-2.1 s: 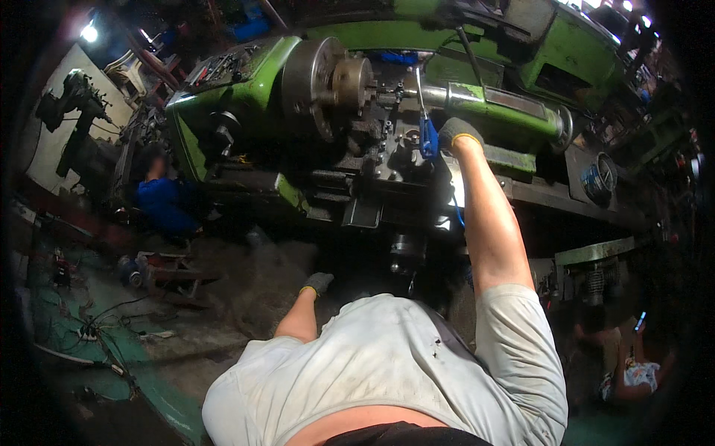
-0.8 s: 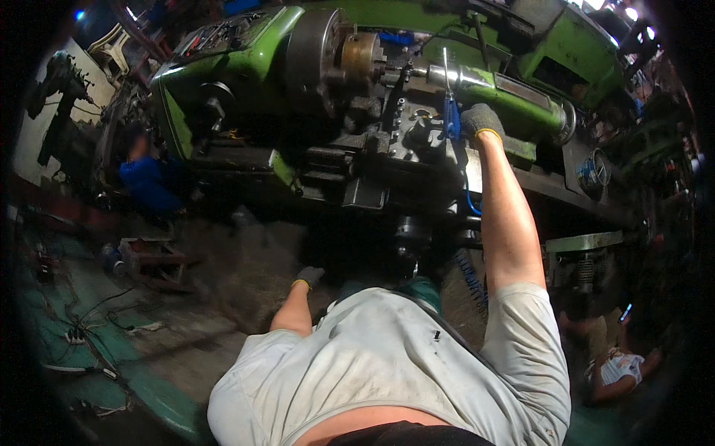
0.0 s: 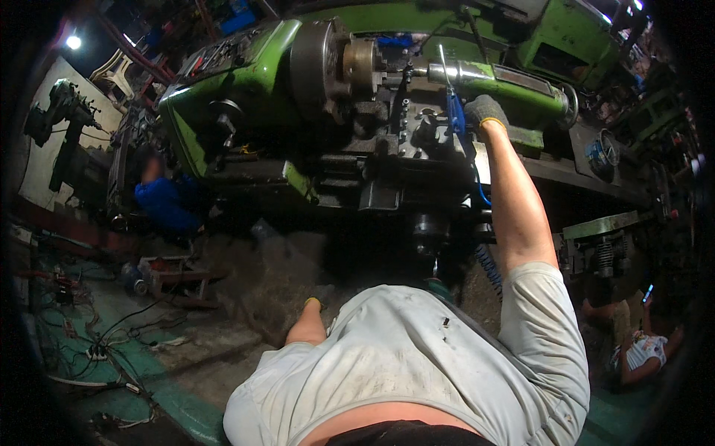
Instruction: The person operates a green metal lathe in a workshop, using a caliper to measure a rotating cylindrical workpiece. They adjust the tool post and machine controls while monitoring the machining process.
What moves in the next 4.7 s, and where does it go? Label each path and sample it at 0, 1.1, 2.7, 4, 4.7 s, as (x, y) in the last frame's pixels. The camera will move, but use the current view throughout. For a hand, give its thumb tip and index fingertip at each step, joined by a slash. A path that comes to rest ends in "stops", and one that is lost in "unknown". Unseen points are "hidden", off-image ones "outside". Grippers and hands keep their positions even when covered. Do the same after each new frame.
blue air blow gun: (456, 111) (456, 111) (456, 111) (524, 87) (440, 75)
left hand: (326, 295)/(325, 298) (341, 284)/(338, 287) (328, 223)/(319, 221) (381, 154)/(366, 136) (441, 137)/(436, 125)
right hand: (466, 103)/(474, 111) (459, 106)/(461, 108) (478, 112)/(476, 112) (521, 90)/(517, 79) (426, 77)/(427, 77)

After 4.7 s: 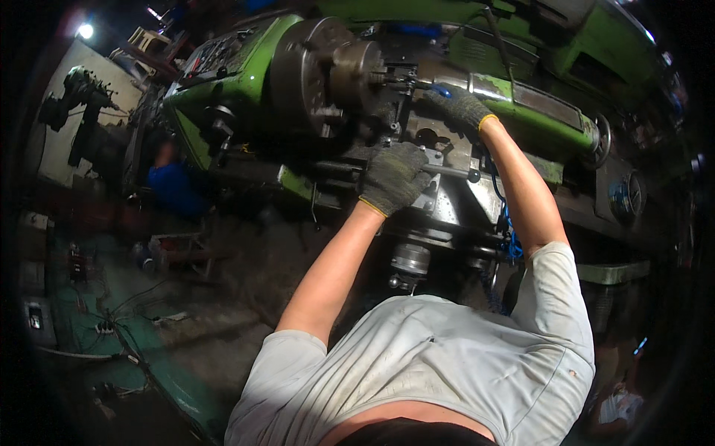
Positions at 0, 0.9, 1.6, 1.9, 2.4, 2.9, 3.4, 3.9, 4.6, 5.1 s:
blue air blow gun: (442, 93) (436, 93) (435, 92) (432, 94) (432, 93) (432, 89) (437, 89) (436, 84) (427, 95) (420, 116)
right hand: (426, 95)/(430, 91) (419, 99)/(425, 92) (420, 97)/(425, 92) (419, 98)/(423, 93) (419, 98)/(422, 92) (419, 92)/(423, 94) (417, 91)/(420, 92) (421, 82)/(428, 85) (423, 105)/(422, 87) (420, 133)/(422, 106)

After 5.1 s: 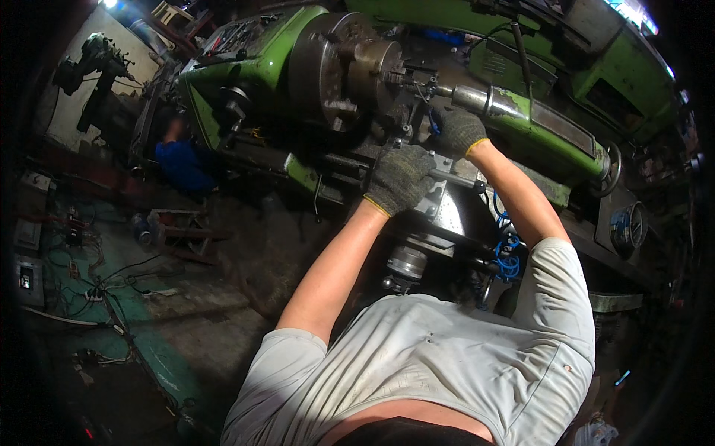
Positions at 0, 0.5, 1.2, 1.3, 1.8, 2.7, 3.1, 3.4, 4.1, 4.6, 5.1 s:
right hand: (431, 138)/(436, 111) (431, 139)/(436, 110) (431, 140)/(435, 111) (431, 141)/(434, 111) (431, 139)/(434, 109) (429, 137)/(435, 111) (428, 139)/(435, 112) (431, 131)/(437, 108) (432, 135)/(437, 110) (430, 125)/(434, 108) (428, 117)/(434, 104)

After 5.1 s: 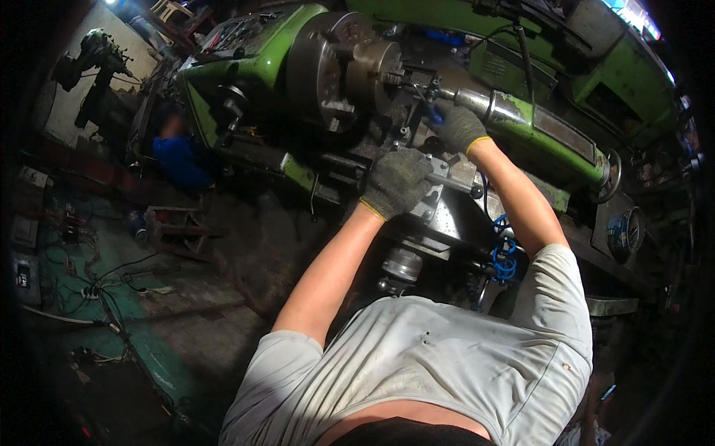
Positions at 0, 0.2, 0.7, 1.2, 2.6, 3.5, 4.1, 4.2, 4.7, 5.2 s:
blue air blow gun: (437, 115) (489, 116) (482, 93) (454, 109) (443, 172) stops
small yellow-handled brush: hidden hidden (445, 147) (445, 147) (445, 147) (445, 147) (446, 143) (444, 142) (436, 97) (433, 81)
bent lathe control lever with black knob: (312, 201) (312, 201) (312, 201) (312, 201) (308, 184) (310, 185) (313, 203) (315, 204) (315, 200) (308, 180)
left hand: (428, 182)/(427, 169) (430, 184)/(429, 172) (424, 187)/(427, 174) (405, 173)/(397, 149) (310, 188)/(312, 191) (320, 199)/(308, 192) (326, 228)/(317, 225) (324, 224)/(315, 222) (311, 202)/(317, 212) (312, 177)/(309, 183)
right hand: (429, 119)/(436, 106) (459, 82)/(457, 90) (460, 68)/(457, 80) (446, 119)/(450, 94) (505, 154)/(517, 141) (455, 155)/(466, 139) (460, 152)/(465, 149) (460, 151)/(464, 147) (468, 99)/(470, 97) (451, 76)/(454, 70)

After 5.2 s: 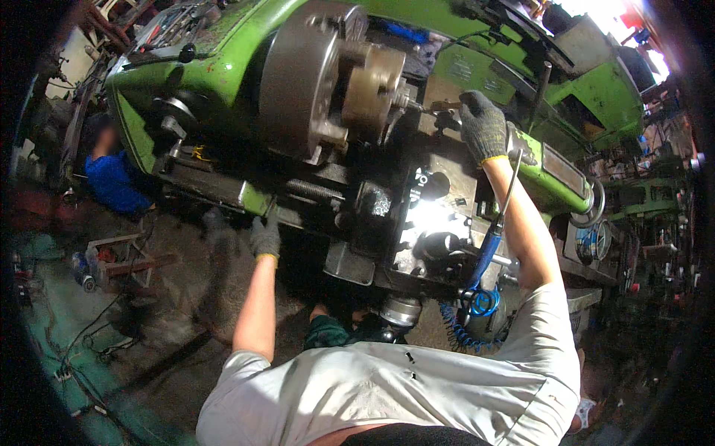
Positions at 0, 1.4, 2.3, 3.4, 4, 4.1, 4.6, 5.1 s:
small yellow-handled brush: (449, 113) (438, 98) (437, 97) (442, 118) (470, 178) (454, 188) hidden hidden
bent lathe control lever with black knob: (269, 212) (277, 230) (277, 230) (277, 230) hidden hidden hidden hidden
left hand: (275, 210)/(270, 214) (434, 251)/(437, 223) (431, 252)/(437, 221) (431, 247)/(437, 221) (423, 240)/(426, 219) (420, 236)/(424, 215) (316, 279)/(306, 260) (266, 279)/(261, 268)
right hand: (463, 105)/(464, 96) (454, 87)/(453, 86) (451, 86)/(452, 85) (440, 134)/(444, 112) (470, 167)/(473, 150) (453, 180)/(456, 162) (463, 181)/(462, 176) (467, 176)/(466, 167)

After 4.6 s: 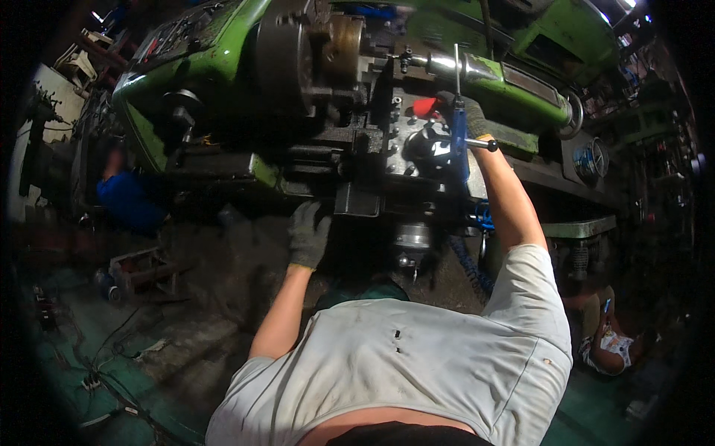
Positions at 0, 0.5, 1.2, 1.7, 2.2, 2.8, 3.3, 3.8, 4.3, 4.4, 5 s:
small yellow-handled brush: hidden hidden (450, 81) (434, 99) (426, 114) stops
left hand: (327, 221)/(316, 204) (283, 237)/(277, 229) (397, 98)/(402, 90) (403, 107)/(404, 107) (326, 153)/(332, 158) (302, 272)/(299, 274) (312, 263)/(311, 262) (322, 274)/(318, 277) (335, 287)/(331, 288) (334, 290)/(331, 290) (331, 260)/(327, 261)
right hand: (439, 105)/(438, 103) (445, 106)/(444, 98) (458, 88)/(455, 79) (436, 103)/(433, 95) (464, 115)/(469, 100) (478, 89)/(482, 85) (486, 96)/(486, 90) (470, 102)/(465, 99) (461, 107)/(456, 104) (462, 106)/(458, 104) (468, 110)/(472, 113)

